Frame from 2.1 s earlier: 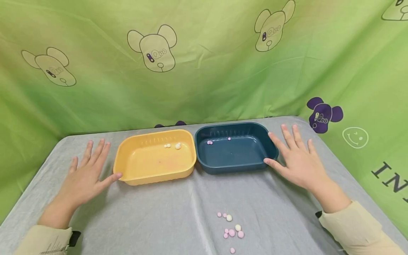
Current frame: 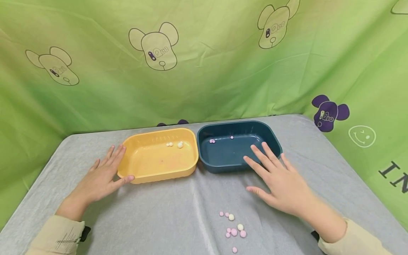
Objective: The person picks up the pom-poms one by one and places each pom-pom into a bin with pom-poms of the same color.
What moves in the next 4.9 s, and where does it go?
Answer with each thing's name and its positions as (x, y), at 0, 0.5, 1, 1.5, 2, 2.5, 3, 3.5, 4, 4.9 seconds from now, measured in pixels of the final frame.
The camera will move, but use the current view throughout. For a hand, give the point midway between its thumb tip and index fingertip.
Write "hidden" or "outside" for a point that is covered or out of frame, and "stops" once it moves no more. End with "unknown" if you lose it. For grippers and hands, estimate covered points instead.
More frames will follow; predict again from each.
white pom-pom: (231, 217) (231, 217) (231, 217) (231, 217) (231, 217) (231, 217) (231, 217) (230, 214) (231, 210) (229, 203)
right hand: (255, 172) (247, 183) (241, 194) (241, 204) (242, 214) (242, 218) (240, 221) (241, 217) (242, 213) (236, 208)

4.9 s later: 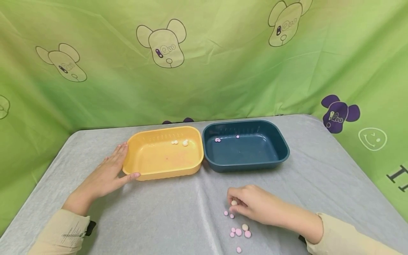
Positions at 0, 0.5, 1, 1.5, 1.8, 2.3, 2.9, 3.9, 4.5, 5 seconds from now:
white pom-pom: (234, 203) (228, 198) (218, 186) (199, 178) (190, 170) (184, 159) (182, 156) (178, 151) stops
right hand: (241, 209) (235, 204) (225, 192) (206, 184) (198, 176) (192, 164) (190, 159) (197, 159) (203, 169) (209, 180)

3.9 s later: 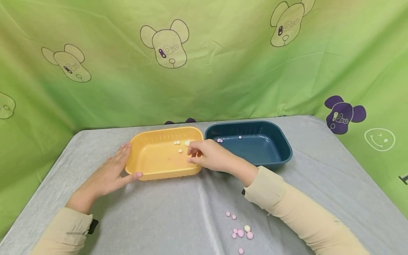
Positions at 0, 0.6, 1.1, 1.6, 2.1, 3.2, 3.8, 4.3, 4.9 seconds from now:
right hand: (199, 159) (205, 169) (211, 180) (220, 190) (231, 198) (247, 211) (252, 223) (254, 228) (258, 233)

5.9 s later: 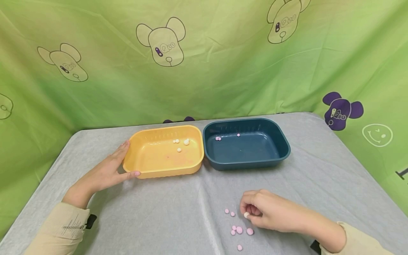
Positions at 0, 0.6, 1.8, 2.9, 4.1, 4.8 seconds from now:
white pom-pom: (246, 215) (240, 204) (218, 181) (194, 159) (186, 157) (184, 165)
right hand: (258, 216) (250, 206) (229, 182) (205, 160) (196, 150) (205, 150)

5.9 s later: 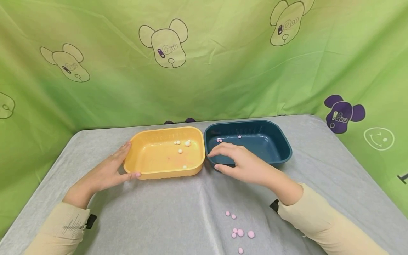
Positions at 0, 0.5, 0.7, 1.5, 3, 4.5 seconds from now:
right hand: (223, 162) (236, 164) (242, 162) (267, 150) (285, 146) (284, 146)

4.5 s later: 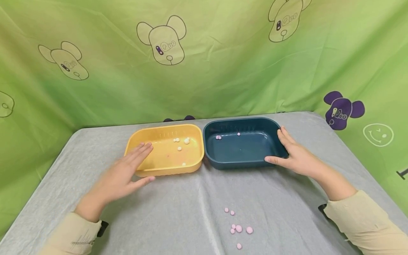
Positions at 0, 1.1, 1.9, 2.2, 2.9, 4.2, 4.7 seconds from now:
left hand: (164, 162) (190, 175) (217, 195) (223, 198) (236, 210) (233, 214) (230, 214)

